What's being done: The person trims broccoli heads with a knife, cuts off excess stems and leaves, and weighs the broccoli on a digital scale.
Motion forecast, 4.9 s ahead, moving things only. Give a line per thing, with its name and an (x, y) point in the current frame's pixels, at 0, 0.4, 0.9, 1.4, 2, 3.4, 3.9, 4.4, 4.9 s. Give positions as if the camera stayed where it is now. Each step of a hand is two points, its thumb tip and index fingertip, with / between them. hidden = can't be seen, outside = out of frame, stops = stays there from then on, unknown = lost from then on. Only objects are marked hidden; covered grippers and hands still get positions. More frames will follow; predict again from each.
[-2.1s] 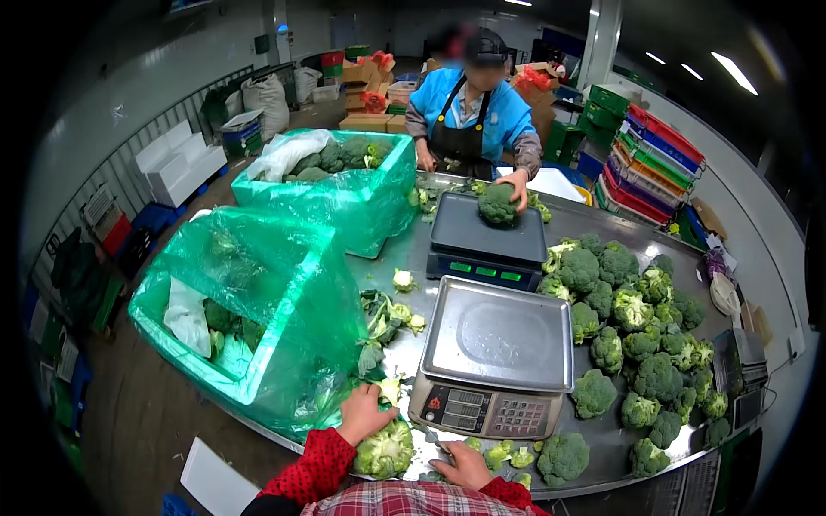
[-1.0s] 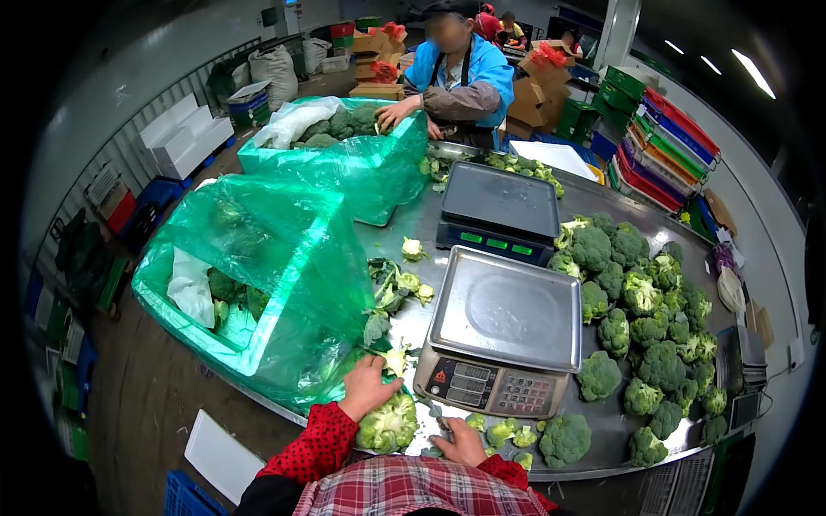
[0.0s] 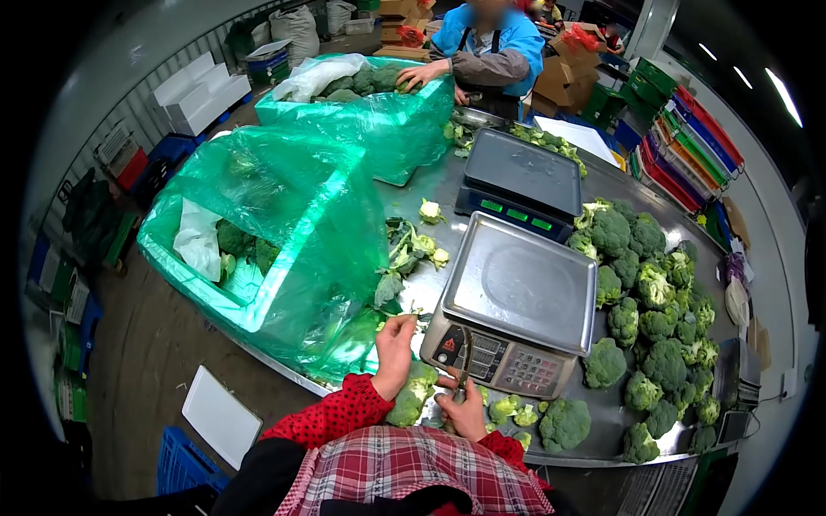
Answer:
large broccoli head: (409, 393) (409, 393) (409, 393) (393, 396) (442, 377) (470, 351) (468, 368) (467, 356) (446, 353)
curved knife with wooden handle: (463, 375) (462, 371) (457, 371) (454, 374) (460, 378) (499, 362) (499, 370) (490, 365) (470, 364)
left hand: (411, 320)/(417, 318) (402, 330)/(404, 331) (396, 345)/(393, 345) (392, 364)/(380, 356) (407, 366)/(396, 348) (375, 354)/(376, 336) (379, 346)/(388, 321) (415, 357)/(415, 343) (422, 379)/(417, 346)
right hand: (436, 396)/(447, 372) (436, 396)/(447, 372) (433, 398)/(441, 375) (430, 400)/(438, 378) (446, 402)/(440, 387) (488, 384)/(476, 363) (489, 393)/(477, 372) (476, 384)/(470, 367) (457, 386)/(452, 368)

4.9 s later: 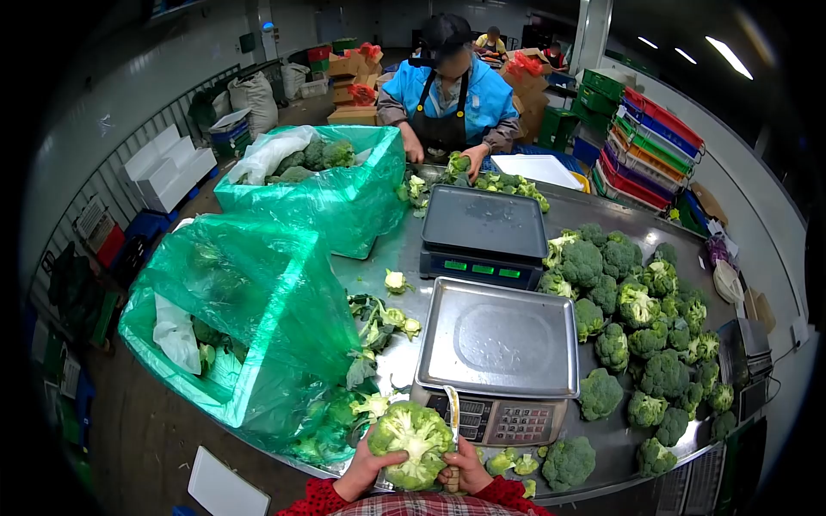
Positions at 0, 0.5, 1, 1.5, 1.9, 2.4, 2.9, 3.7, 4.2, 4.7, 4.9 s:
large broccoli head: (409, 445) (376, 434) (379, 437) (377, 430) (382, 427) (383, 432) (394, 440) (407, 453) (376, 436) (440, 431) (493, 372)
curved knife with wooden handle: (454, 431) (447, 431) (433, 436) (433, 462) (433, 457) (433, 453) (480, 472) (464, 437) (452, 455) (480, 419) (533, 385)
left hand: (406, 455)/(398, 423) (366, 441)/(362, 413) (368, 447)/(359, 412) (374, 445)/(343, 402) (388, 450)/(346, 404) (393, 453)/(357, 413) (389, 455)/(363, 413) (399, 463)/(389, 423) (367, 449)/(354, 403) (430, 435)/(424, 401) (407, 429)/(391, 403)
right hand: (444, 454)/(438, 436) (432, 454)/(432, 432) (427, 454)/(428, 433) (431, 475)/(429, 458) (431, 476)/(436, 464) (434, 475)/(437, 467) (470, 479)/(470, 466) (452, 459)/(453, 445) (446, 472)/(444, 457) (471, 431)/(456, 427) (523, 382)/(514, 380)

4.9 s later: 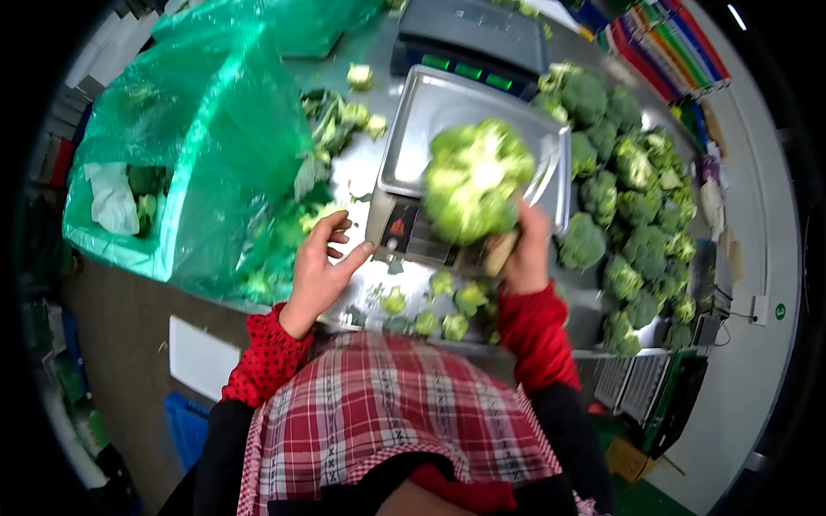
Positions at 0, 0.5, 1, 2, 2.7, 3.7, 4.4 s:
large broccoli head: (478, 181) (500, 162) (500, 162) (534, 254) (355, 248) (338, 303) (327, 320)
curved knife with wooden handle: (527, 206) (548, 252) (539, 256) (581, 276) (430, 290) (373, 305) (340, 290)
small broccoli floret: (392, 301) (407, 310) hidden hidden hidden hidden hidden
left hand: (367, 248)/(347, 214) (404, 328)/(405, 293) (373, 299)/(375, 281) (404, 298)/(403, 272) (335, 264)/(347, 227) (329, 300)/(315, 282) (325, 331)/(303, 296)
right hand: (516, 199)/(502, 196) (516, 249)/(525, 238) (505, 269)/(513, 255) (570, 275)/(561, 266) (416, 298)/(417, 279) (413, 302)/(393, 284) (335, 328)/(331, 288)

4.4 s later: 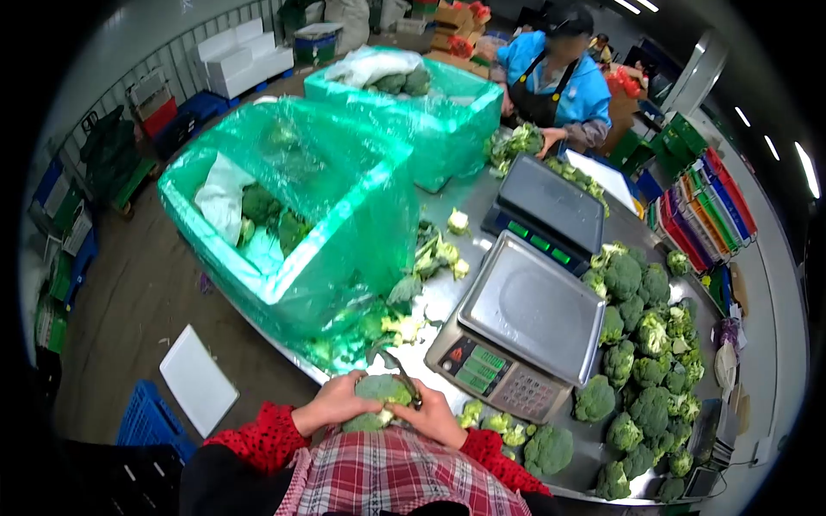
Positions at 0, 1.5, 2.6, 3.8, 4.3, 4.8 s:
large broccoli head: (377, 401) (364, 373) (376, 377) (358, 377) (372, 378) (369, 348)
curved knife with wooden handle: (405, 381) (401, 394) (410, 385) (423, 389) (427, 359) (474, 379)
small broccoli floret: hidden hidden hidden hidden (406, 369) (436, 387)
left hand: (378, 407)/(364, 376) (357, 395)/(341, 345) (352, 378)/(369, 367) (345, 380)/(350, 354) (357, 380)/(365, 352) (346, 342)/(360, 328)
right hand: (390, 407)/(397, 377) (406, 416)/(408, 407) (424, 405)/(424, 386) (422, 412)/(423, 405) (405, 378)/(410, 361) (444, 390)/(449, 389)

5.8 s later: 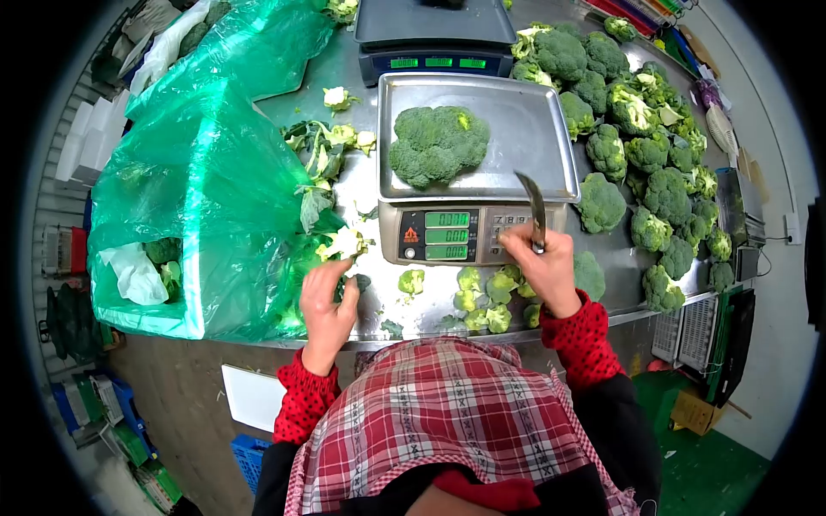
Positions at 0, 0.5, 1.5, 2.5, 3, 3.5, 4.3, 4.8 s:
large broccoli head: (438, 144) (438, 144) (432, 277) (429, 301) (379, 267) (394, 264) (437, 151) (436, 153)
curved knife with wooden handle: (537, 219) (520, 229) (484, 222) (447, 248) (470, 248) (468, 248) (501, 178) (477, 211)
left hand: (353, 279)/(349, 270) (362, 291)/(357, 281) (405, 315)/(395, 231) (405, 333)/(412, 272) (351, 281)/(363, 255) (388, 300)/(350, 249) (432, 203)/(410, 154) (424, 261)/(394, 223)
right hand: (502, 245)/(504, 235) (487, 251)/(492, 258) (472, 267)/(454, 230) (440, 267)/(441, 260) (441, 272)/(433, 253) (449, 268)/(437, 262) (479, 173)/(488, 154) (444, 236)/(455, 206)

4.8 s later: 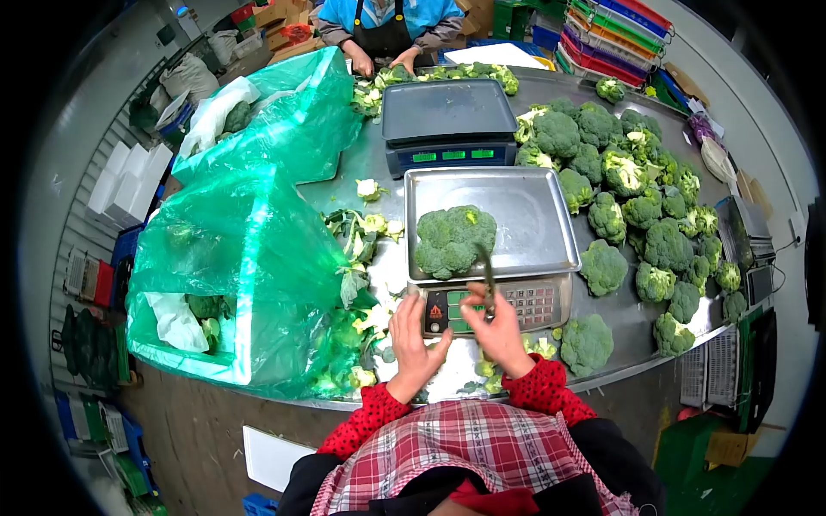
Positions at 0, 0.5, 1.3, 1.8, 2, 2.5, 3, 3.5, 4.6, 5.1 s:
large broccoli head: (453, 240) (453, 240) (454, 219) (451, 219) (441, 255) (420, 317) (417, 352) (404, 374) (375, 387) (372, 371)
curved knife with wooden handle: (489, 286) (491, 259) (471, 228) (501, 260) (508, 283) (459, 332) (438, 364) hidden (443, 343) (435, 350)
left hand: (447, 331)/(422, 299) (454, 326)/(433, 295) (447, 241)/(424, 199) (442, 241)/(422, 206) (422, 281)/(403, 248) (391, 331)/(386, 308) (392, 369)/(393, 349) (390, 392)/(386, 383) (361, 406)/(356, 380) (368, 402)/(369, 391)
right hand: (463, 309)/(471, 284) (485, 286)/(494, 261) (470, 249)/(473, 228) (484, 278)/(487, 263) (493, 299)/(494, 282) (472, 341)/(464, 325) (462, 372)/(452, 358) (451, 381)/(449, 373) (443, 362)/(434, 363) (430, 367)/(423, 350)

